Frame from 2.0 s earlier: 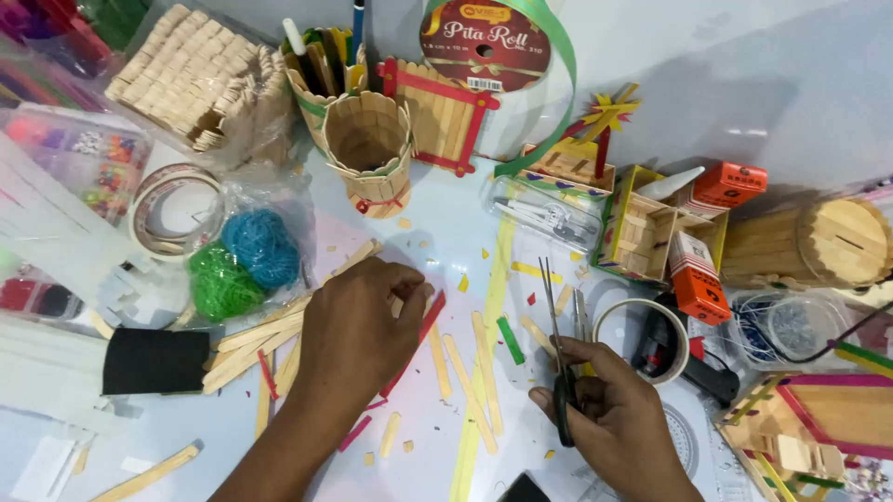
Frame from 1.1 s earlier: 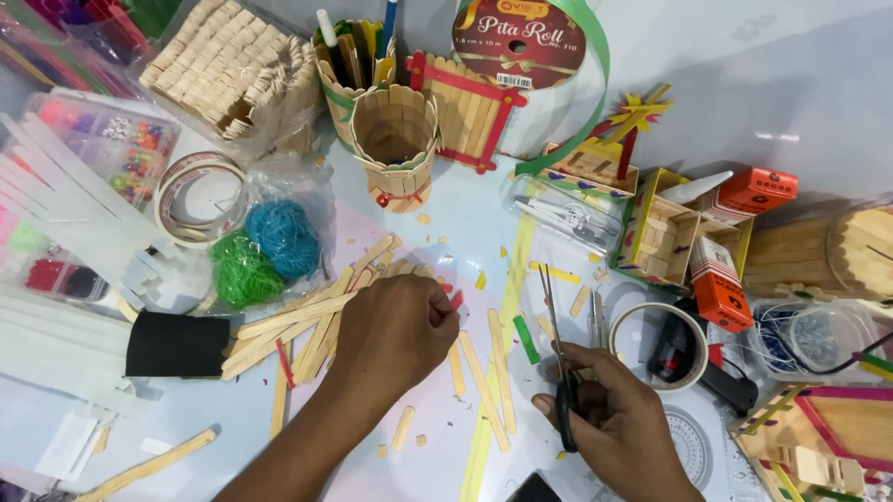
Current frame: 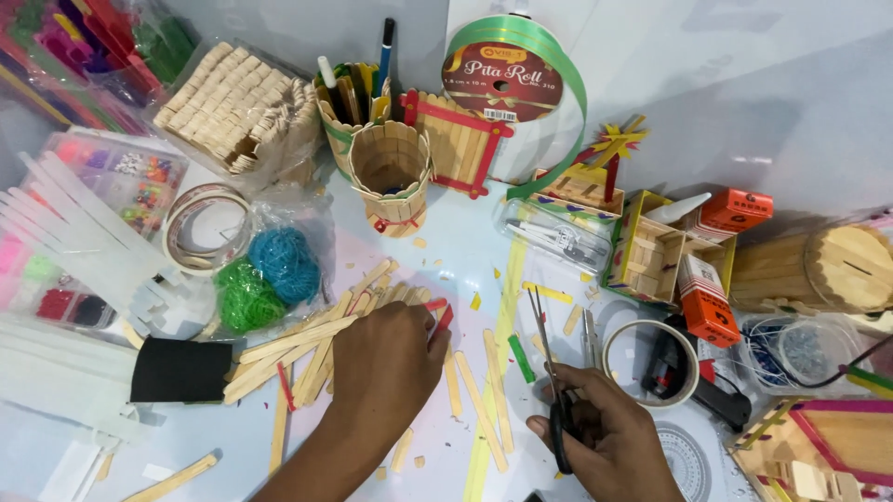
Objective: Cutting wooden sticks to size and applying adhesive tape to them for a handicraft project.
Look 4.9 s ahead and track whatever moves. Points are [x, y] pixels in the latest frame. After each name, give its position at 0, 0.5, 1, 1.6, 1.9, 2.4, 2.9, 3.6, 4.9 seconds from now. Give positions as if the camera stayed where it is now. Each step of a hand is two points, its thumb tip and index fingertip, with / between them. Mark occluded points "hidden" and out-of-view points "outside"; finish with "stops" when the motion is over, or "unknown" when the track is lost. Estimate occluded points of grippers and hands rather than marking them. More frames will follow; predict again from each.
black-handled scissors: [555, 393] [553, 393] [551, 391] [555, 401] [549, 422] [545, 415] [542, 410] [553, 418] [556, 434]
long red craft stick: [441, 325] [448, 327] [444, 335] [479, 330] [498, 401] [504, 410] [514, 411] [508, 417] [485, 439]
left hand: [440, 332]/[416, 353] [432, 343]/[433, 356] [433, 345]/[425, 358] [480, 339]/[486, 327] [524, 375]/[526, 364] [531, 379]/[529, 367] [536, 382]/[531, 366] [533, 384]/[534, 367] [524, 407]/[530, 395]
right hand: [533, 424]/[546, 369] [534, 424]/[546, 369] [530, 424]/[541, 370] [531, 431]/[542, 372] [536, 470]/[528, 406] [527, 454]/[524, 402] [525, 455]/[522, 387] [537, 463]/[527, 399] [555, 493]/[530, 424]

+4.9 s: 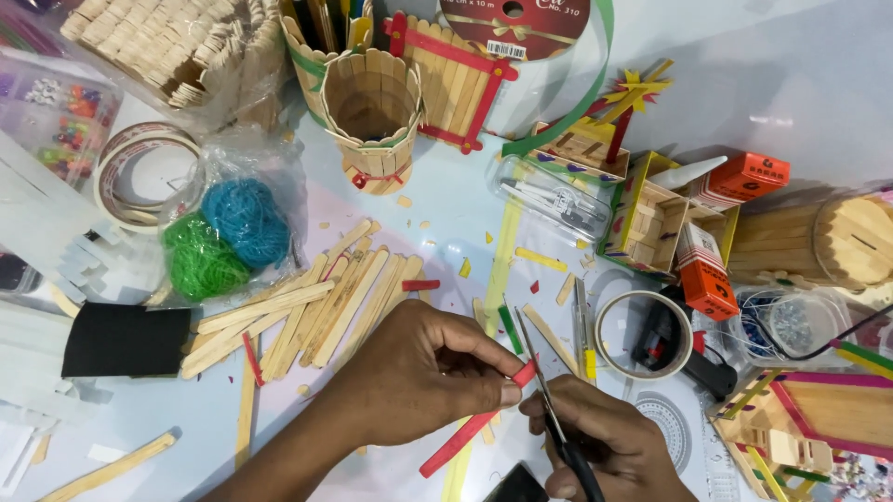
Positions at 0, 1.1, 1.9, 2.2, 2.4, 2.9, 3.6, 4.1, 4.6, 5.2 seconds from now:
black-handled scissors: [553, 418] [548, 405] [553, 412] [551, 414] [552, 416] [551, 420] [550, 423] [554, 425] [627, 413] [620, 405]
long red craft stick: [476, 423] [474, 363] [469, 371] [464, 370] [464, 369] [464, 367] [462, 363] [461, 357] [487, 373] [501, 379]
left hand: [520, 391]/[526, 377] [540, 367]/[536, 380] [543, 374]/[538, 392] [542, 378]/[536, 387] [544, 379]/[541, 391] [543, 381]/[539, 397] [536, 386]/[525, 391] [538, 379]/[520, 386] [552, 394]/[546, 403] [561, 400]/[551, 413]
right hand: [552, 483]/[523, 406] [522, 459]/[524, 371] [541, 463]/[516, 382] [526, 457]/[518, 407] [538, 472]/[521, 418] [549, 489]/[520, 423] [543, 496]/[526, 435] [550, 494]/[545, 404] [569, 423]/[597, 414] [572, 412]/[598, 401]

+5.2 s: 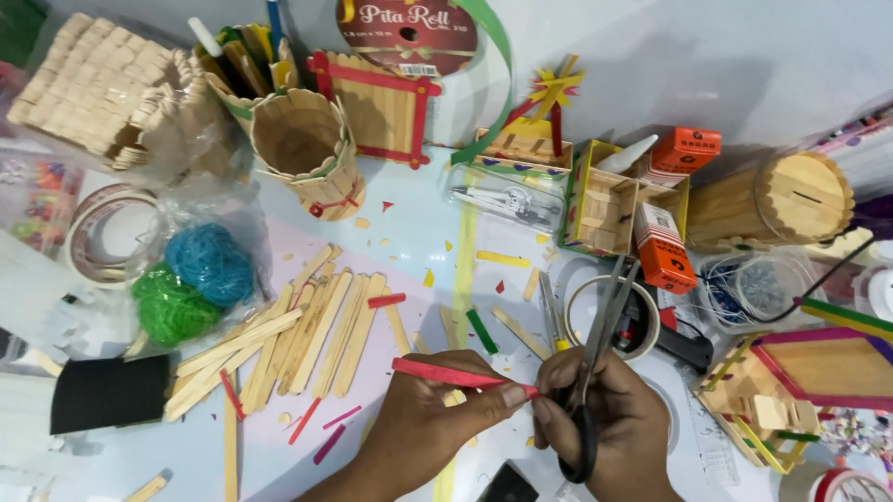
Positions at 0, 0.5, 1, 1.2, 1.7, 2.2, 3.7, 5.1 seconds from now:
black-handled scissors: [580, 388] [582, 380] [551, 397] [540, 408] [524, 412] [528, 408] [530, 417] [530, 415]
long red craft stick: [465, 378] [476, 373] [469, 362] [477, 383] [493, 412] [495, 413] [508, 371] [490, 378]
left hand: [523, 390]/[516, 405] [512, 384]/[511, 385] [460, 335]/[482, 331] [494, 368]/[486, 328] [524, 391]/[514, 352] [524, 390]/[512, 352] [518, 391]/[514, 361] [477, 384]/[481, 391]
right hand: [536, 402]/[560, 387] [542, 399]/[564, 382] [511, 421]/[527, 396] [502, 446]/[514, 403] [493, 460]/[492, 379] [493, 454]/[500, 398] [495, 455]/[491, 383] [499, 460]/[522, 443]

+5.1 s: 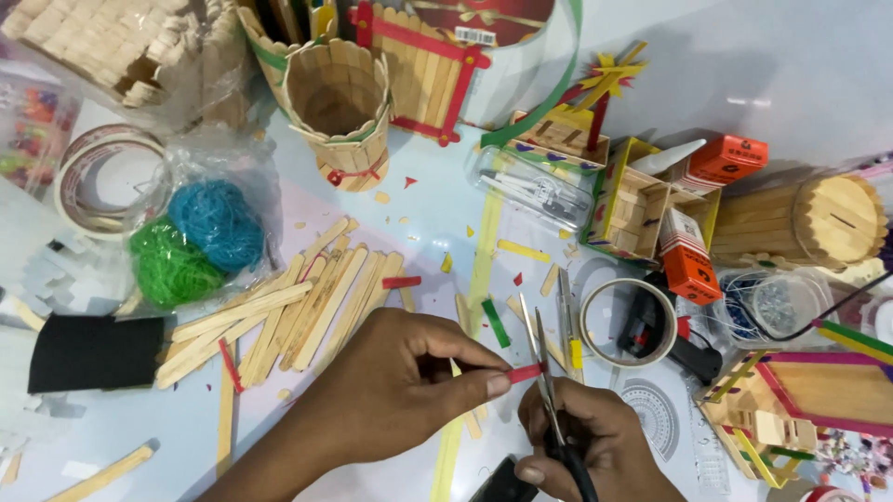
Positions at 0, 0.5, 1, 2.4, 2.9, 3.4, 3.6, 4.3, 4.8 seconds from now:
long red craft stick: [519, 375] [526, 393] [511, 402] [550, 378] [550, 377] [542, 381] [540, 384] [518, 399] [524, 365]
left hand: [506, 380]/[507, 387] [517, 399]/[527, 402] [499, 407]/[514, 410] [543, 388]/[561, 360] [537, 389]/[557, 361] [535, 387]/[555, 364] [532, 389]/[555, 371] [506, 403]/[531, 400] [518, 373]/[531, 360]
right hand: [518, 460]/[539, 442] [521, 483]/[537, 445] [517, 485]/[534, 462] [534, 460]/[510, 380] [524, 457]/[507, 382] [523, 460]/[542, 433] [525, 470]/[544, 441] [510, 483]/[546, 456] [529, 470]/[531, 433]

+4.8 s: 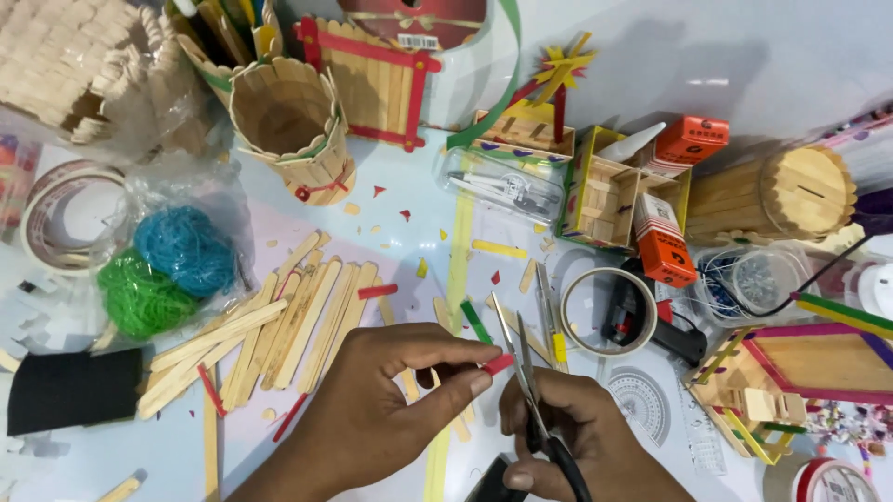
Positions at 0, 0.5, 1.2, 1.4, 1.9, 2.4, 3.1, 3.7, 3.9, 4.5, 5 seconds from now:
black-handled scissors: [532, 410] [530, 409] [548, 384] [555, 368] [541, 363] [522, 410] [514, 405] [517, 401] [517, 399] [525, 399] [518, 403]
long red craft stick: [495, 365] [498, 352] [448, 343] [437, 334] [438, 341] [482, 393] [490, 397] [493, 395] [494, 394] [478, 399] [469, 400]
left hand: [489, 374]/[503, 360] [490, 367]/[497, 332] [455, 329]/[458, 284] [437, 313]/[432, 265] [444, 317]/[435, 267] [496, 363]/[495, 338] [505, 373]/[497, 354] [506, 372]/[497, 357] [507, 371]/[498, 356] [493, 362]/[488, 352] [500, 367]/[497, 352]
right hand: [508, 471]/[513, 432] [501, 466]/[509, 426] [522, 432]/[517, 389] [529, 409]/[521, 366] [522, 407]/[506, 350] [480, 449]/[489, 407] [476, 448]/[501, 427] [477, 445]/[499, 424] [480, 445]/[505, 425] [485, 440]/[495, 398] [482, 452]/[478, 405]

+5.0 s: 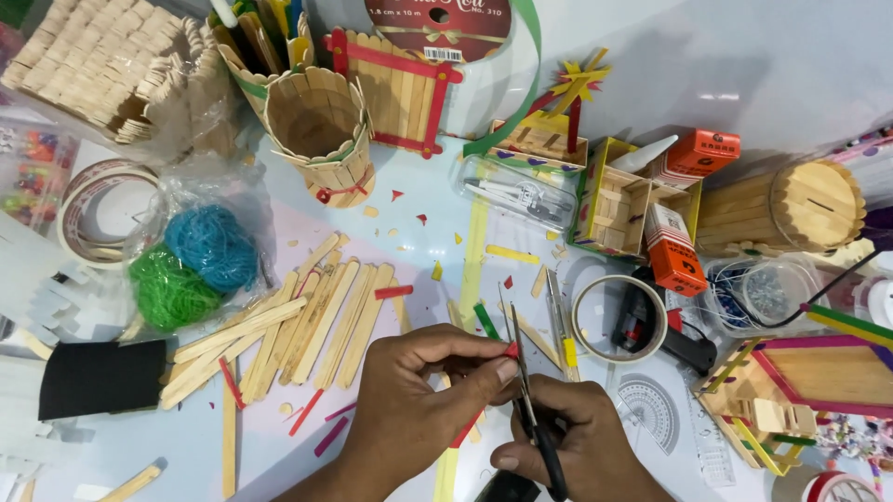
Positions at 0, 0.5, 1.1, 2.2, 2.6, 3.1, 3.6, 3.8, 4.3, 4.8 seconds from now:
black-handled scissors: [527, 404] [526, 407] [524, 409] [520, 408] [519, 406] [553, 389] [542, 382] [507, 388] [477, 405] [477, 405]
long red craft stick: [481, 399] [483, 404] [482, 404] [475, 414] [474, 413] [469, 375] [415, 323] [362, 299] [366, 309] [376, 296]
left hand: [512, 368]/[509, 353] [517, 371]/[513, 361] [517, 372]/[515, 358] [512, 374]/[508, 365] [512, 373]/[507, 363] [485, 349]/[489, 301] [402, 286]/[404, 258] [346, 261]/[333, 210] [379, 275]/[383, 234] [374, 319]/[383, 285]
right hand: [492, 451]/[488, 406] [487, 453]/[486, 411] [481, 445]/[501, 422] [481, 447]/[497, 427] [481, 434]/[499, 425] [512, 418]/[514, 387] [505, 416]/[517, 373] [487, 436]/[508, 364] [514, 342]/[506, 333] [496, 279]/[486, 269]

